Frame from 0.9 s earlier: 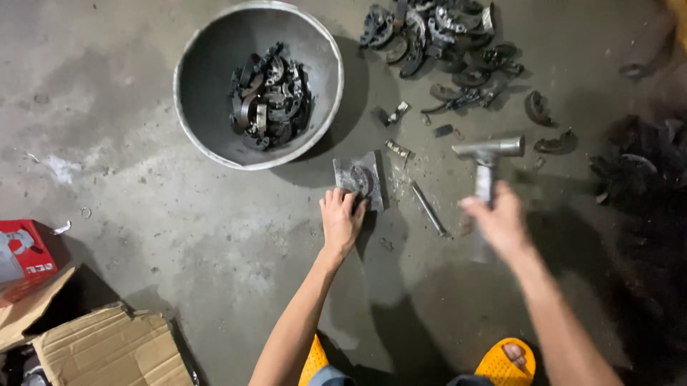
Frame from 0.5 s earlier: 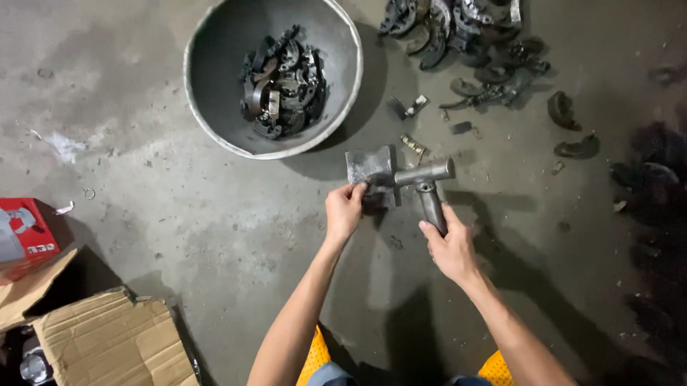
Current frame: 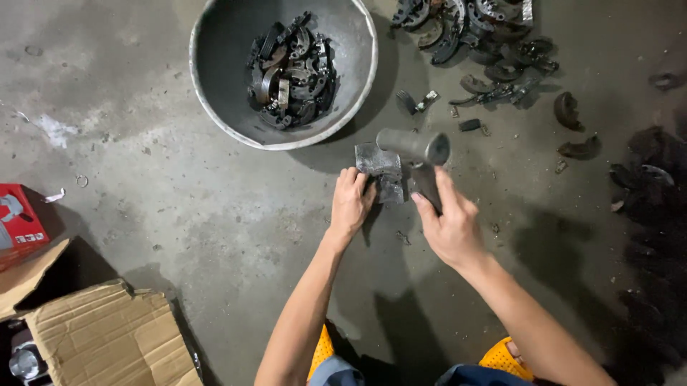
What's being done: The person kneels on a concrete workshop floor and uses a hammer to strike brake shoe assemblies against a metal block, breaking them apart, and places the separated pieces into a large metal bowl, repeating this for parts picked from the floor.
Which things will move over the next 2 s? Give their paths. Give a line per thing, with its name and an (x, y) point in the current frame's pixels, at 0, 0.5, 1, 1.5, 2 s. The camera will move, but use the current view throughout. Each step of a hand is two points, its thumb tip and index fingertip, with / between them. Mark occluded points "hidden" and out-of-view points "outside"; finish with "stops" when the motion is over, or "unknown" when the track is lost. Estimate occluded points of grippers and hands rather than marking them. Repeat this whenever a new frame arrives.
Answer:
metal T-shaped hammer: (420, 164) (409, 174) (421, 163) (437, 161) (448, 159)
right hand: (419, 193)/(428, 165) (417, 202)/(418, 169) (423, 198)/(427, 163) (434, 196)/(444, 160) (444, 196)/(453, 163)

